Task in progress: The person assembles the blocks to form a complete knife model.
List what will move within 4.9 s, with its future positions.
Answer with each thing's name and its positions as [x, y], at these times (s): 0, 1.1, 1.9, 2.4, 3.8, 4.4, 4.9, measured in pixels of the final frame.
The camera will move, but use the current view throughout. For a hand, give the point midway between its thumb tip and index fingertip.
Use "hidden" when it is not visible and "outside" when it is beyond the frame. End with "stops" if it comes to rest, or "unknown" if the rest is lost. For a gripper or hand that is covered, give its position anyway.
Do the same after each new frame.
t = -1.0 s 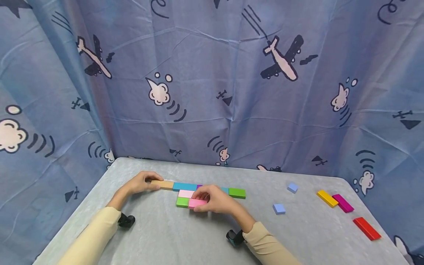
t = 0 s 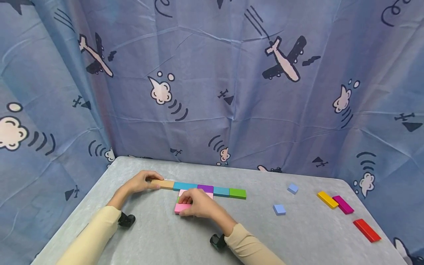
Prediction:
red rectangular block: [367, 230] [367, 230] [367, 230] [367, 230] [354, 222] [314, 211] [277, 209]
right hand: [187, 209] [217, 204] [300, 209] [350, 212] [354, 219] [317, 207] [282, 205]

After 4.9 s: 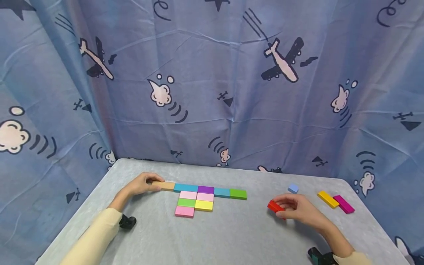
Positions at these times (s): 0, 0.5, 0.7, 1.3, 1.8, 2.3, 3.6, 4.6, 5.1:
red rectangular block: [278, 208] [250, 205] [239, 204] [213, 211] [204, 212] stops
right hand: [282, 205] [254, 204] [243, 204] [216, 211] [207, 213] [206, 214] [249, 200] [338, 199] [335, 194]

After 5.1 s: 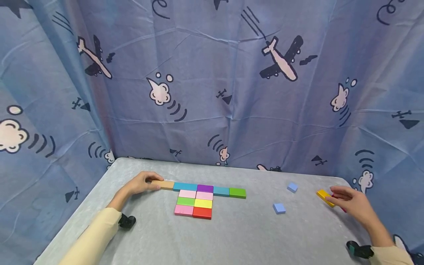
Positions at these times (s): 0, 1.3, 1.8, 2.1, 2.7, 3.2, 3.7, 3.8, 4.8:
golden yellow rectangular block: [327, 198] [325, 196] [314, 197] [302, 200] [279, 198] [261, 196] [237, 194] [233, 193] [221, 197]
right hand: [334, 193] [325, 191] [315, 189] [304, 193] [282, 192] [263, 191] [239, 191] [235, 192] [222, 197]

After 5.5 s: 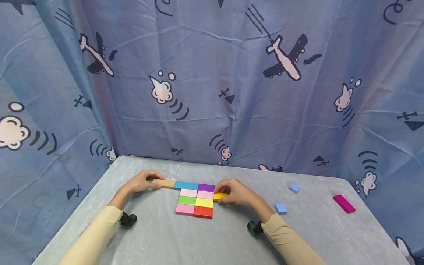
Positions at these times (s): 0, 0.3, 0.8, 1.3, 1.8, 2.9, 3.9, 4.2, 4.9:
magenta rectangular block: [344, 204] [344, 204] [344, 204] [344, 204] hidden [343, 202] [325, 203] [315, 199] [281, 204]
right hand: [223, 197] [226, 195] [254, 193] [295, 199] [330, 198] [346, 202] [329, 201] [320, 198] [286, 202]

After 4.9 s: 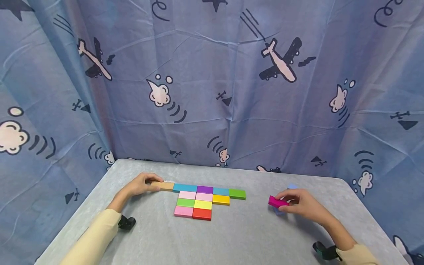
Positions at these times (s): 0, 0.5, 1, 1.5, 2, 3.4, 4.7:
magenta rectangular block: [279, 204] [254, 203] [229, 205] [222, 206] stops
right hand: [284, 202] [258, 204] [234, 205] [227, 206] [226, 206] [239, 202] [286, 209]

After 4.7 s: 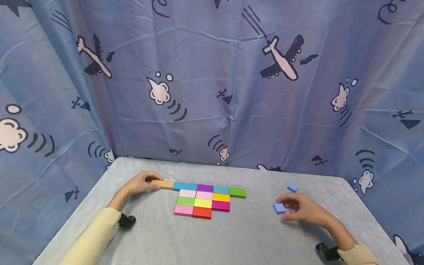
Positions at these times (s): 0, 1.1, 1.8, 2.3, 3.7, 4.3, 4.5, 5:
light blue square block: [280, 208] [270, 200] [251, 196] [238, 197] [233, 199] stops
right hand: [287, 208] [275, 200] [257, 197] [244, 197] [240, 200] [240, 199] [240, 199] [249, 197]

